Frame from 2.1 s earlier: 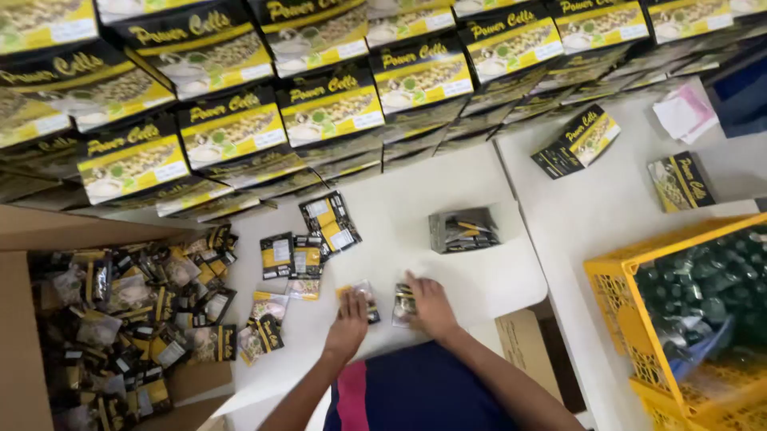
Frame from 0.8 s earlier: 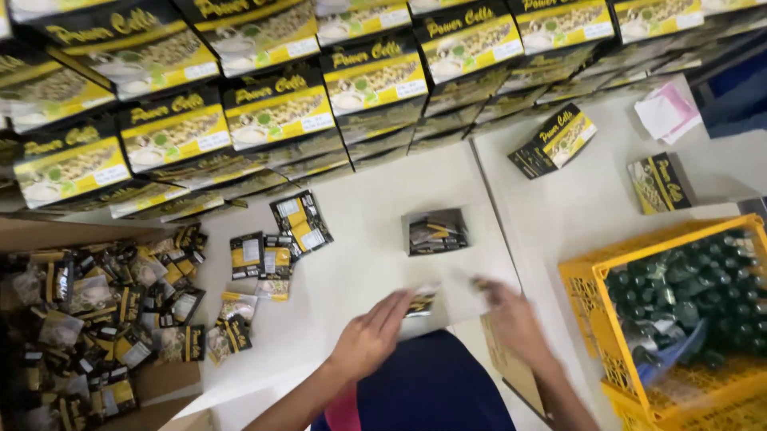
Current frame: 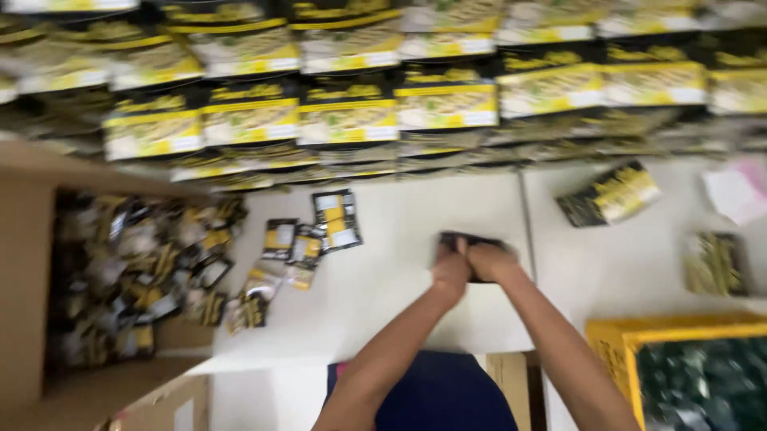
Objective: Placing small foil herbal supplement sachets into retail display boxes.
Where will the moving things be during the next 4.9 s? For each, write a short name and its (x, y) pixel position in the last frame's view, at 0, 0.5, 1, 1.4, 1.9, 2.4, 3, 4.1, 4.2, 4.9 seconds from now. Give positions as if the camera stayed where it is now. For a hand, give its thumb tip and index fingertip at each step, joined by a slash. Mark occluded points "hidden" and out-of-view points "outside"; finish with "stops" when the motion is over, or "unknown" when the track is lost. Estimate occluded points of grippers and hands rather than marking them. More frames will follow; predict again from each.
filled Power Cells display box: (472, 256) (456, 266) (456, 266) (456, 266) (456, 266) (461, 273) (467, 279) (446, 284) stops
black and yellow foil sachet: (307, 244) (269, 248) (298, 273) (331, 314) (340, 333) hidden hidden hidden hidden hidden
black and yellow foil sachet: (340, 232) (298, 240) (362, 287) (374, 315) (405, 359) (484, 293) hidden hidden hidden hidden
black and yellow foil sachet: (279, 238) (279, 238) (279, 238) (279, 238) (279, 238) (279, 238) (279, 238) (311, 283) (331, 313) (342, 310)
black and yellow foil sachet: (333, 205) (333, 205) (333, 205) (333, 205) (333, 205) (333, 205) (333, 205) (372, 300) (384, 318) (383, 324)
black and yellow foil sachet: (301, 275) (292, 278) (286, 279) (289, 294) stops
left hand: (459, 262)/(457, 235) (298, 269)/(277, 245) (298, 291)/(298, 283) (355, 335)/(341, 297) (335, 342)/(345, 318) (456, 287)/(454, 282) (447, 352)/(455, 332) (296, 287)/(296, 273) (316, 314)/(313, 297) (350, 339)/(349, 310)
right hand: (468, 259)/(464, 242) (315, 261)/(310, 232) (373, 293)/(379, 285) (369, 328)/(382, 296) (407, 361)/(419, 344) (495, 307)/(487, 283) (471, 280)/(473, 279) (359, 311)/(365, 300) (385, 320)/(389, 312) (372, 343)/(378, 304)

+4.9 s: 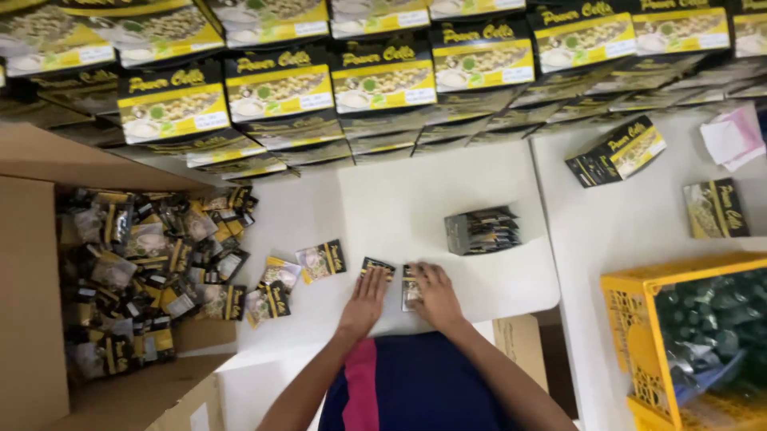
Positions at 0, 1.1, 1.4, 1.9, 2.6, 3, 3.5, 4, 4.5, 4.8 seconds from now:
black and yellow foil sachet: (321, 260) (321, 260) (321, 260) (324, 266) (380, 283) (431, 319) (528, 229) (472, 208) hidden hidden
black and yellow foil sachet: (268, 303) (268, 303) (268, 303) (275, 307) (361, 289) (365, 291) hidden hidden hidden hidden
left hand: (387, 301)/(384, 273) (479, 225)/(469, 210) (482, 256)/(481, 234) (296, 326)/(261, 311) (382, 322)/(369, 281) (360, 309)/(365, 283) (483, 249)/(483, 220) (480, 260)/(480, 226) (446, 257)/(414, 229) (461, 255)/(443, 219)
right hand: (411, 302)/(413, 263) (494, 211)/(489, 208) (492, 212)/(489, 209) (340, 292)/(324, 284) (378, 303)/(371, 270) (430, 321)/(433, 291) (557, 247)/(544, 222) (492, 216)/(481, 210) (487, 228)/(470, 213) (481, 225)/(472, 219)

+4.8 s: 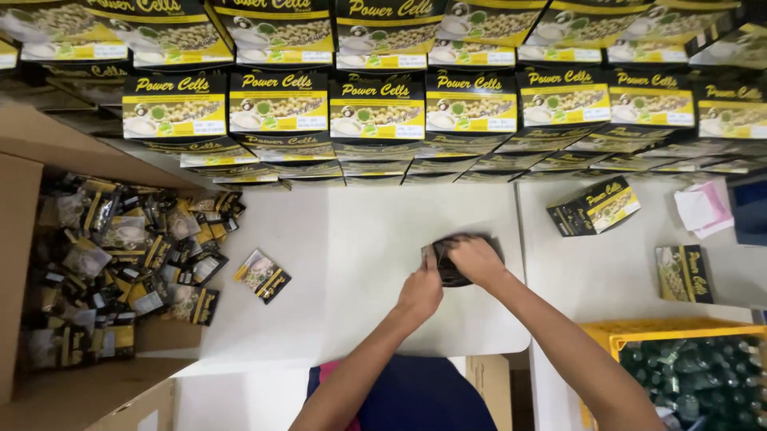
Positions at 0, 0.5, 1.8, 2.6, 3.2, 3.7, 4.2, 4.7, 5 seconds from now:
filled Power Cells display box: (463, 260) (443, 258) (430, 280) (433, 282) (423, 287) (422, 281) (423, 276) (429, 270) (429, 290)
black and yellow foil sachet: (262, 275) (253, 267) (431, 278) (427, 280) hidden hidden hidden hidden hidden
left hand: (432, 283)/(420, 246) (294, 271)/(258, 258) (364, 310)/(362, 286) (391, 271)/(395, 252) (393, 282)/(407, 263) (395, 303)/(407, 267) (393, 297)/(411, 276) (389, 286)/(409, 274) (401, 291)/(396, 268)
right hand: (455, 257)/(448, 250) (429, 269)/(452, 242) (429, 318)/(444, 299) (394, 300)/(426, 270) (438, 300)/(489, 260) (432, 313)/(434, 281) (438, 313)/(429, 282) (435, 315)/(423, 286) (410, 334)/(424, 299)

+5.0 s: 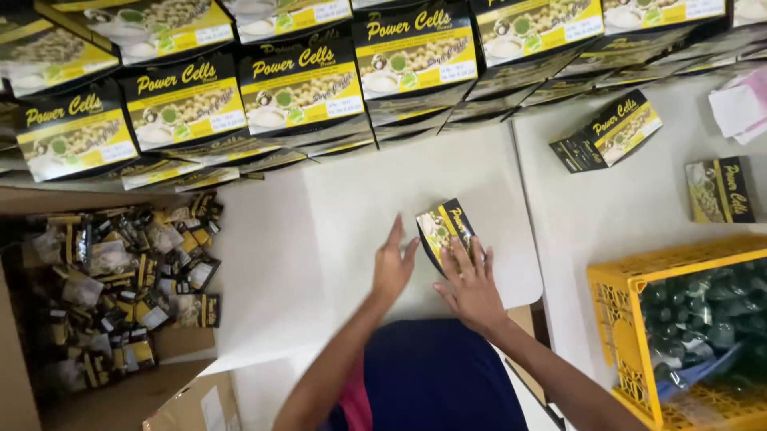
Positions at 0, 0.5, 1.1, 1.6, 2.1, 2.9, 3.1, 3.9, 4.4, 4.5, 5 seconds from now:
filled Power Cells display box: (449, 237) (446, 231) (448, 229) (449, 226) (449, 227) (440, 234) (450, 231) (465, 241) (504, 249) (526, 256) (681, 178)
closed Power Cells display box: (608, 132) (608, 132) (608, 132) (608, 132) (608, 132) (608, 132) (608, 132) (608, 132) (608, 132) (608, 132) (647, 115)
left hand: (419, 243)/(410, 220) (426, 254)/(420, 233) (426, 248)/(423, 227) (427, 247)/(426, 227) (426, 244)/(423, 227) (420, 251)/(421, 231) (425, 255)/(417, 238) (449, 245)/(448, 233) (477, 265)/(470, 242) (495, 268)/(490, 245) (635, 146)/(578, 147)
right hand: (437, 284)/(445, 247) (442, 269)/(434, 249) (431, 260)/(437, 239) (432, 246)/(447, 214) (440, 268)/(440, 239) (429, 279)/(423, 250) (443, 263)/(442, 235) (431, 288)/(495, 248) (477, 290)/(541, 248) (483, 289)/(561, 261) (634, 194)/(716, 199)

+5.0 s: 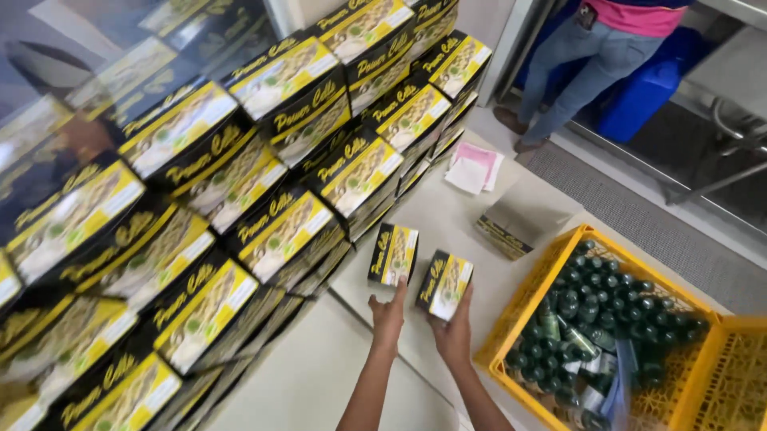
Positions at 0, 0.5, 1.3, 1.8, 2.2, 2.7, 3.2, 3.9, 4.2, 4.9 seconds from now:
filled Power Cells display box: (445, 285) (441, 199) hidden hidden hidden hidden hidden hidden hidden hidden
closed Power Cells display box: (392, 255) (398, 257) (385, 210) stops
empty open display box: (509, 230) (509, 230) (402, 280) (298, 349) (289, 347) stops
left hand: (402, 281)/(372, 295) (397, 263)/(380, 260) outside outside outside outside outside outside outside outside
right hand: (429, 314)/(474, 285) (439, 218)/(467, 182) (402, 327)/(403, 318) (315, 392)/(305, 379) outside outside outside/(304, 422) outside outside outside

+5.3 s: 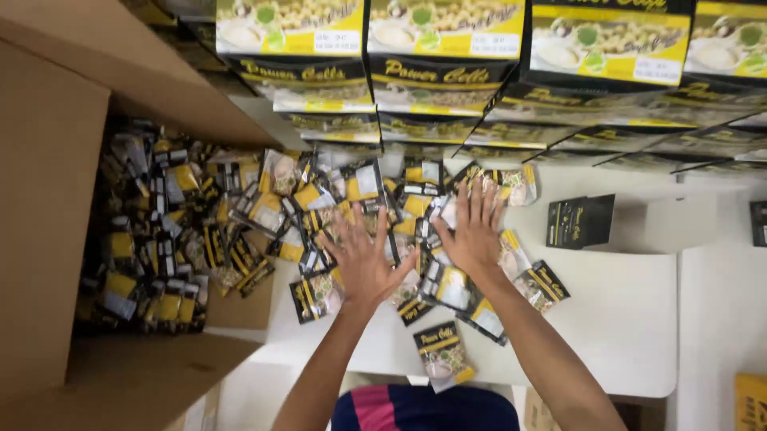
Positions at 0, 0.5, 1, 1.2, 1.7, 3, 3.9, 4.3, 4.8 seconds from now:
empty open display box: (594, 224) (594, 224) (594, 224) (594, 224) (615, 246) (693, 272) (669, 266) (658, 282) (657, 276)
bunch of foil sachets: (401, 239) (411, 239) (439, 239) (473, 253) (514, 274) stops
black and yellow foil sachet: hidden hidden hidden (534, 309) (528, 305) (605, 353) hidden hidden hidden
black and yellow foil sachet: (443, 356) (443, 356) (484, 353) hidden hidden (583, 363) hidden hidden hidden
left hand: (416, 252)/(380, 208) (459, 239)/(446, 194) (509, 353)/(509, 300) (515, 332)/(512, 288) (554, 328)/(533, 293) (604, 369)/(610, 333) (626, 284)/(614, 280) (616, 301)/(604, 298) (625, 299)/(630, 284)
right hand: (435, 211)/(467, 176) (458, 219)/(488, 192) (535, 268)/(560, 243) (564, 303)/(586, 275) (668, 292)/(663, 281) (592, 372)/(617, 322) (684, 300)/(681, 297) (673, 298)/(668, 297) (657, 339)/(650, 315)

